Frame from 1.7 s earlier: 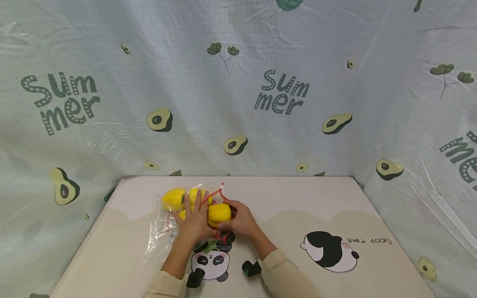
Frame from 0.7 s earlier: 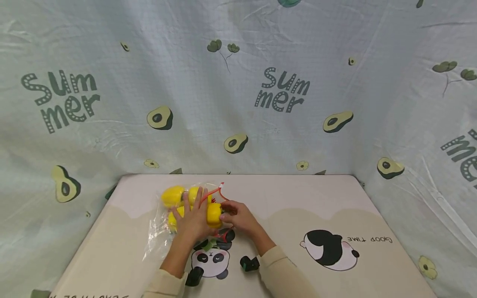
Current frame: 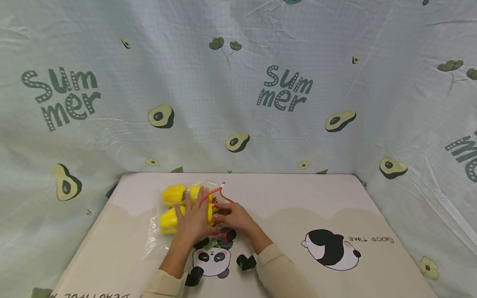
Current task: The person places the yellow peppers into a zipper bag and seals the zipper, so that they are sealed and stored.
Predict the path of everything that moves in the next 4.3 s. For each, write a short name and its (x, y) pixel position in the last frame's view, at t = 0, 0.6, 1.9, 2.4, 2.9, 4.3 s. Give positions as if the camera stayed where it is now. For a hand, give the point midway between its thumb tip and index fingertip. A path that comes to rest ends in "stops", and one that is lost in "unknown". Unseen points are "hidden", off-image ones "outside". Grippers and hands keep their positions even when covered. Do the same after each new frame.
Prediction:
clear zipper bag with red seal: (186, 217) (187, 216) (195, 213) stops
yellow pepper: (171, 221) (165, 222) (161, 219) stops
left hand: (211, 210) (211, 211) (214, 173) (220, 175) (217, 174) (214, 172)
right hand: (210, 211) (204, 215) (223, 178) (222, 178) (220, 177) (219, 180)

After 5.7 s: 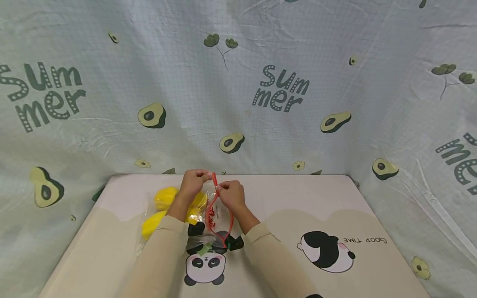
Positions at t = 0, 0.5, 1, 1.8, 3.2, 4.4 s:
right hand: (214, 187) (213, 189) (214, 190) (215, 195) (215, 200) (217, 206)

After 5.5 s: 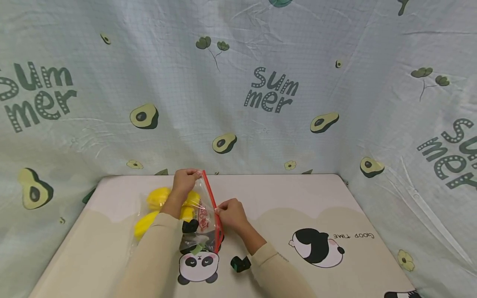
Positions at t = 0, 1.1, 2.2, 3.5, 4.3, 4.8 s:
right hand: (213, 211) (214, 215) (216, 221) (216, 230) (219, 235) (220, 237)

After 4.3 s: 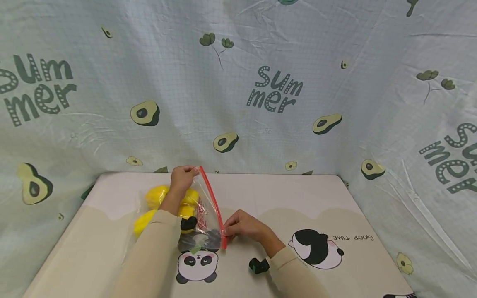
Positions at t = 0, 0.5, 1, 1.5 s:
right hand: (220, 234) (220, 237) (221, 240) (221, 246)

